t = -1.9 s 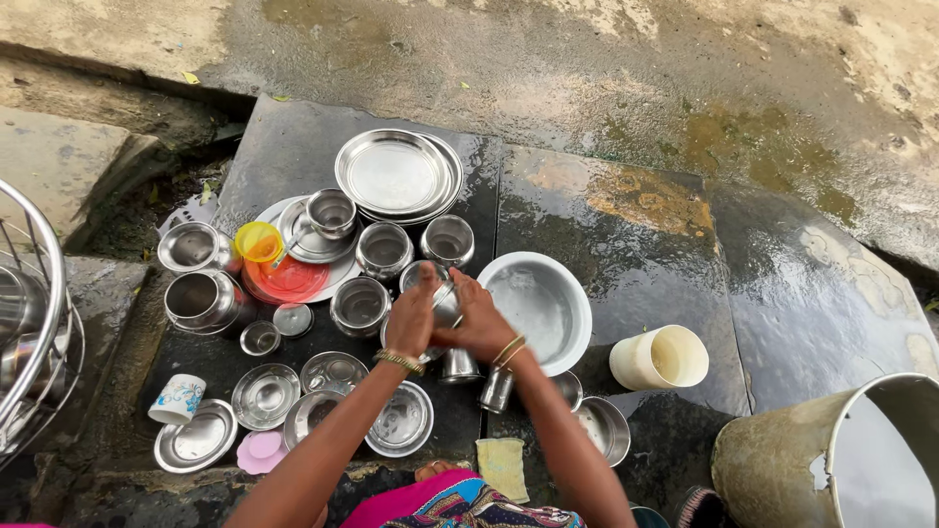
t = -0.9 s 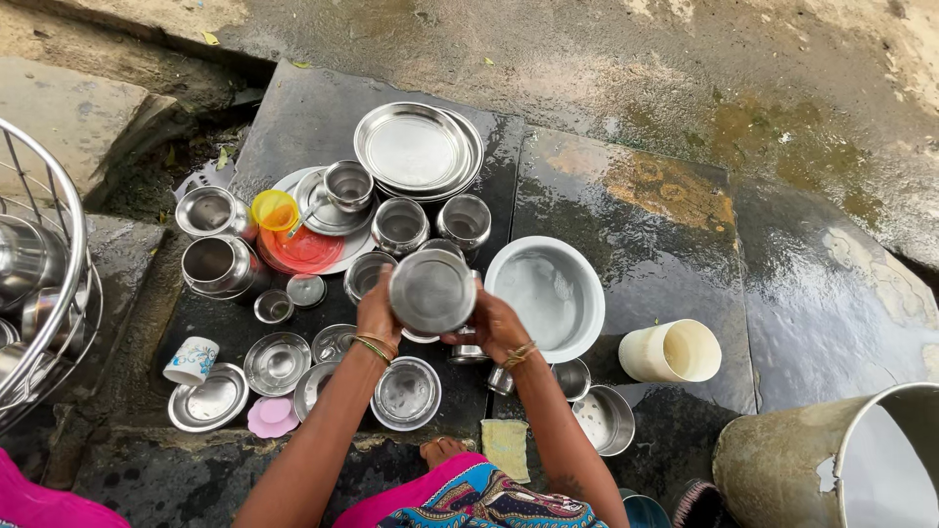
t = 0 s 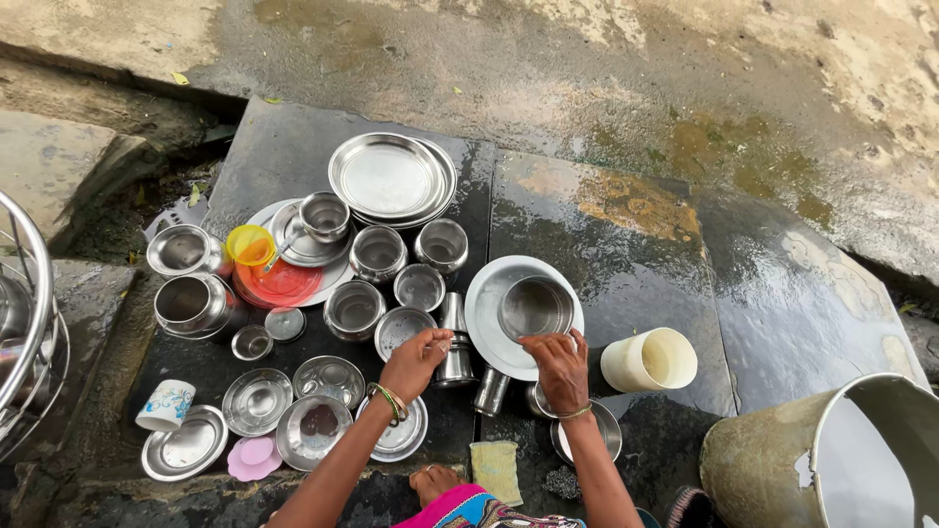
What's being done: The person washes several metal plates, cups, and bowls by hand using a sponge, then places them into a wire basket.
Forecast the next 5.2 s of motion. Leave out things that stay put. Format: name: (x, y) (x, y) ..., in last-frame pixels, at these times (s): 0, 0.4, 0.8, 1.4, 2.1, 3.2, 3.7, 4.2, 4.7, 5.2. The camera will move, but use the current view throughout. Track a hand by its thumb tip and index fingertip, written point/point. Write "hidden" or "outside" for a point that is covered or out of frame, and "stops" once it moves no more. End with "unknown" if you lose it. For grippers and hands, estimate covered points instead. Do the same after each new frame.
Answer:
small steel bowl: (536, 311) (452, 321) (436, 345) (424, 362) (434, 379) (518, 312) (525, 310) (543, 318) (536, 317) (534, 325)
left hand: (448, 346)/(448, 338) (440, 329)/(421, 288) (419, 339)/(419, 304) (396, 354)/(404, 324) (410, 355)/(400, 360) (493, 329)/(492, 323) (496, 335)/(510, 306) (530, 314)/(536, 296) (523, 305)/(531, 293) (515, 310)/(524, 295)
right hand: (534, 351)/(519, 342) (444, 360)/(445, 360) (414, 389)/(411, 373) (437, 405)/(417, 392) (434, 424)/(423, 410) (513, 330)/(517, 323) (505, 348)/(505, 335) (532, 356)/(527, 352) (532, 356)/(516, 344) (529, 361)/(518, 346)

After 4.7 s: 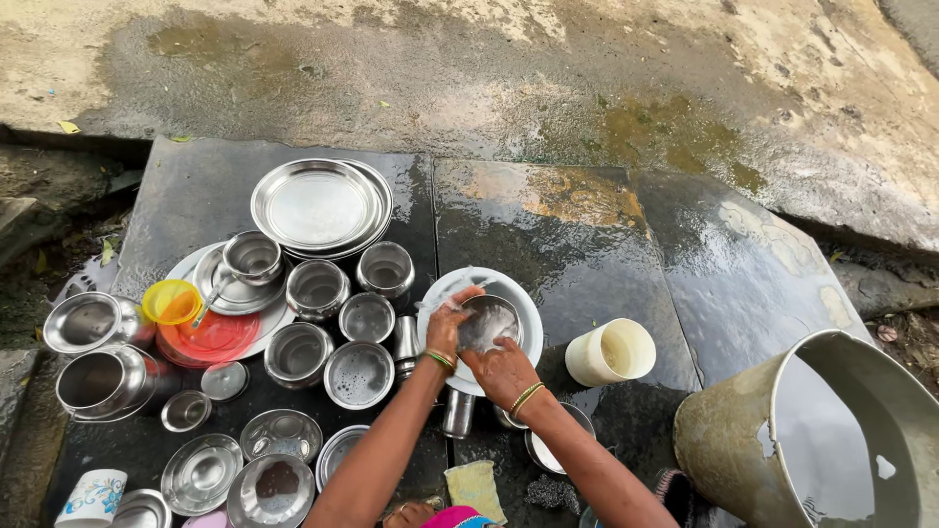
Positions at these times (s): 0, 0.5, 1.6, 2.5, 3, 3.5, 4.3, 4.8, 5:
small steel bowl: (487, 326) (485, 334) (473, 326) (467, 324) (487, 329) (502, 321) (147, 510) outside outside
left hand: (474, 314)/(480, 301) (465, 322)/(473, 304) (424, 297)/(478, 305) (432, 307)/(460, 307) (489, 331)/(461, 296) (498, 372)/(474, 272) outside/(163, 441) outside outside
right hand: (487, 367)/(470, 357) (485, 373)/(472, 359) (482, 372)/(467, 351) (481, 328)/(484, 312) (518, 326)/(504, 325) (535, 337)/(520, 322) (430, 386)/(420, 376) (446, 383)/(438, 374) (451, 392)/(443, 384)

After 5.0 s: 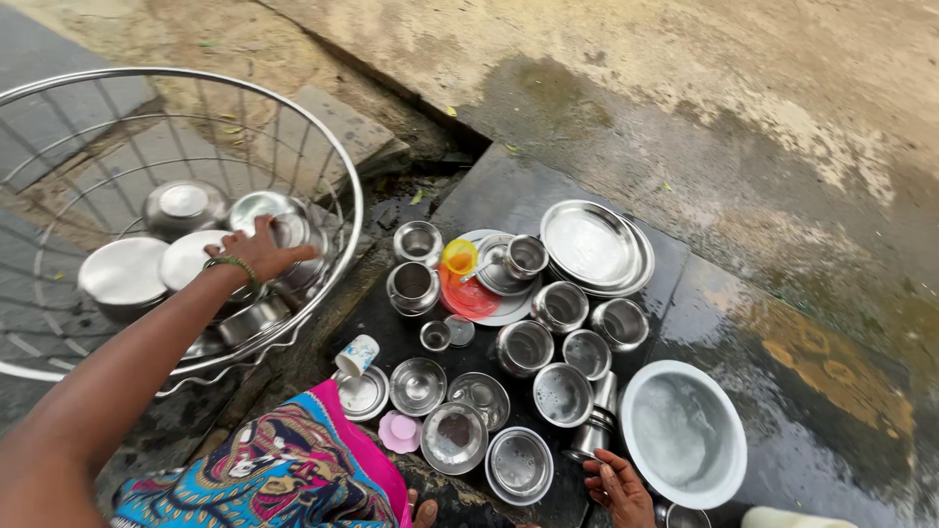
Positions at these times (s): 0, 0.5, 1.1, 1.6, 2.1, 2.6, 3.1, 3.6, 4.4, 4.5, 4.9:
stack of steel plates: (596, 246) (596, 246) (576, 231) (581, 235) (600, 216) (630, 206) (613, 198) (596, 230) (633, 244) stops
large deep-rimmed steel plate: hidden hidden hidden hidden (589, 266) (584, 258) (689, 280) (869, 372) (666, 433) (652, 414) (623, 356)
left hand: (314, 256)/(267, 220) (342, 222)/(353, 187) (571, 291)/(580, 272) (581, 292)/(584, 288) (576, 268)/(589, 250) (592, 236)/(596, 211) (598, 232)/(607, 215) (581, 281)/(589, 274) (594, 348)/(601, 367) (577, 340)/(583, 358) (537, 324)/(555, 327)
right hand: (605, 463)/(597, 450) (613, 479)/(603, 466) outside (701, 403)/(692, 392) (630, 341)/(627, 348) (611, 299)/(602, 282) (692, 317)/(692, 315) (890, 454)/(871, 451) outside/(669, 520) (614, 525)/(626, 510) outside

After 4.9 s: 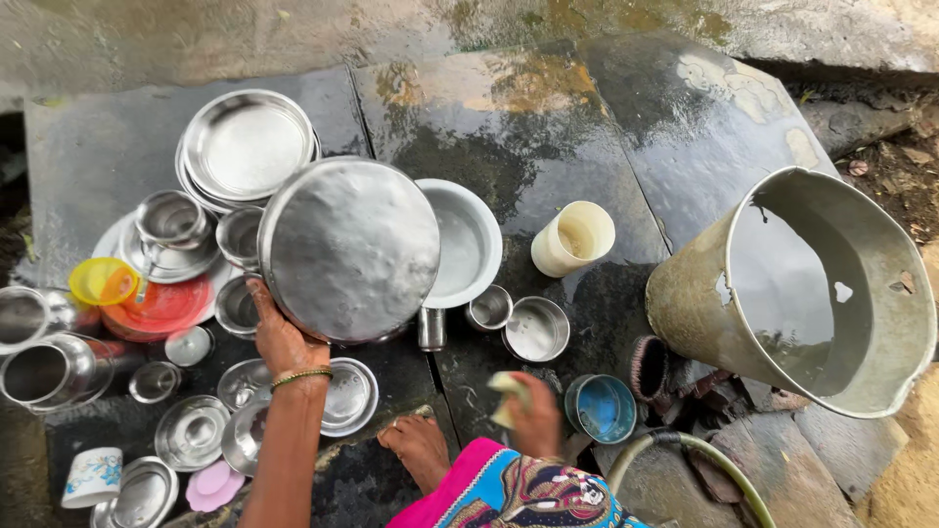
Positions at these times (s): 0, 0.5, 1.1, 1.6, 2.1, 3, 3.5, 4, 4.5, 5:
large deep-rimmed steel plate: (349, 249) (374, 229) (352, 217) (219, 197) (296, 243) (400, 306) (431, 256) (431, 286) (423, 265) (418, 249)
yellow sponge pad: (509, 397) (586, 386) (588, 368) (501, 241) (452, 333) (377, 350) (381, 253) (435, 214) (459, 202) (458, 206)
left hand: (250, 287)/(282, 269) (279, 253)/(321, 247) (255, 232)/(285, 237) (39, 282)/(86, 221) unknown
right hand: (512, 400)/(515, 379) (577, 382)/(581, 365) (592, 379)/(598, 365) (526, 257)/(533, 235) (486, 315)/(484, 317) (389, 378)/(386, 332) (393, 299)/(375, 257) (438, 244)/(432, 200) (460, 217)/(455, 173) (463, 211)/(463, 166)

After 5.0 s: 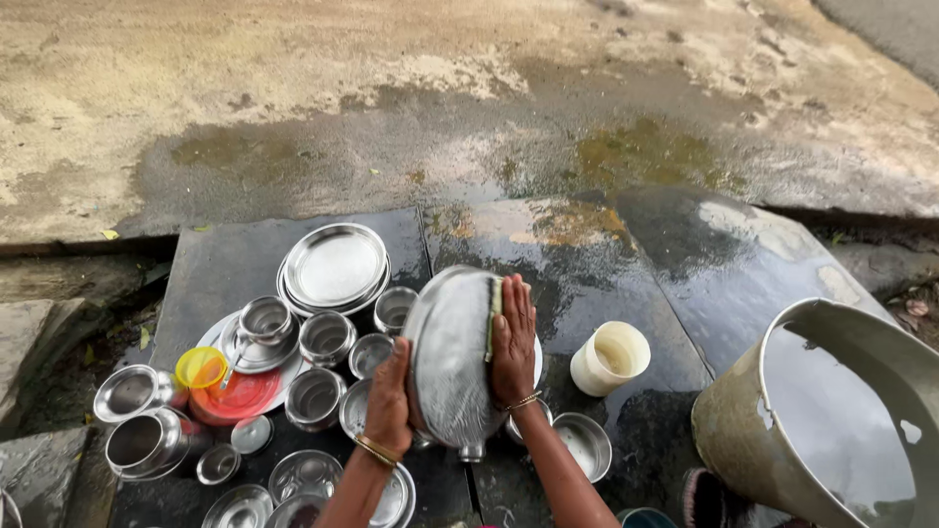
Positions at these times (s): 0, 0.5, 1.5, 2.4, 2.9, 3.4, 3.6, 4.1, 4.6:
large deep-rimmed steel plate: (455, 356) (442, 351) (446, 366) (495, 405) (463, 376) (453, 366) (466, 378) (447, 370) (464, 399)
yellow sponge pad: (493, 318) (496, 330) (467, 400) (523, 356) (517, 372) (533, 373) (553, 353) (525, 388) (546, 374)
left hand: (397, 345)/(427, 351) (381, 345)/(408, 345) (389, 362)/(413, 358) (505, 449)/(493, 431) (487, 443)/(503, 387) (465, 441)/(512, 413) (451, 448)/(510, 438) (454, 450)/(507, 425) (454, 465)/(510, 454)
right hand: (497, 323)/(499, 284) (497, 337)/(502, 299) (477, 402)/(479, 359) (530, 390)/(505, 369) (530, 376)/(534, 340) (519, 372)/(535, 338) (529, 376)/(532, 328) (506, 395)/(529, 348) (526, 392)/(534, 352)

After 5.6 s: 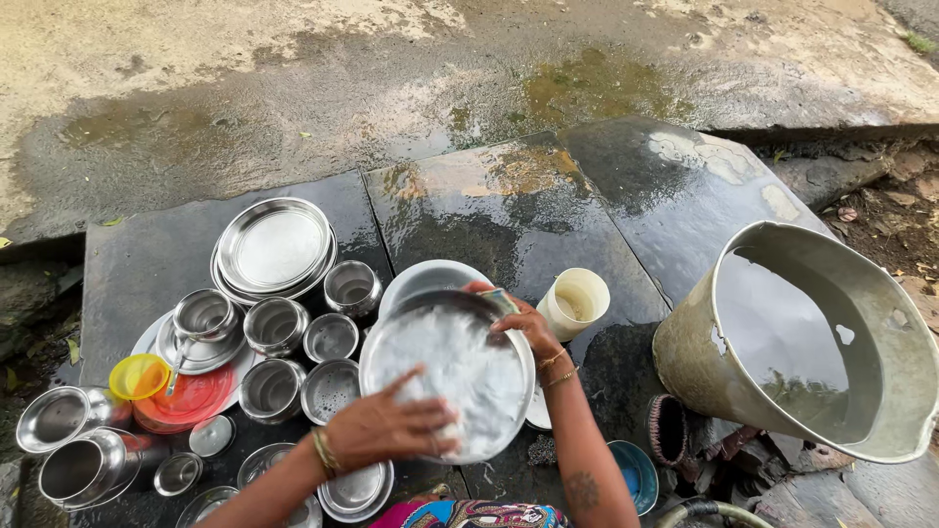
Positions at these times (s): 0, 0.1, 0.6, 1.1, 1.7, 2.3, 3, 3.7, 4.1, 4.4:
large deep-rimmed steel plate: (448, 377) (447, 352) (434, 344) (427, 349) (445, 357) (446, 356) (409, 330) (425, 321) (433, 333) (437, 330)
yellow sponge pad: (503, 301) (522, 304) (460, 356) (453, 320) (414, 373) (414, 328) (383, 397) (389, 396) (391, 400) hidden
left hand: (422, 444)/(463, 431) (411, 429)/(433, 375) (364, 339)/(358, 316) (377, 340)/(375, 312) (393, 350)/(392, 319) (394, 347)/(395, 317) (365, 337)/(355, 309) (369, 318)/(362, 286) (366, 340)/(347, 309) (375, 342)/(355, 309)
right hand: (497, 334)/(472, 289) (506, 331)/(497, 280) (449, 364)/(460, 320) (455, 336)/(453, 308) (406, 413)/(382, 388) (429, 362)/(414, 331) (395, 411)/(391, 377) (407, 415)/(393, 392) stops

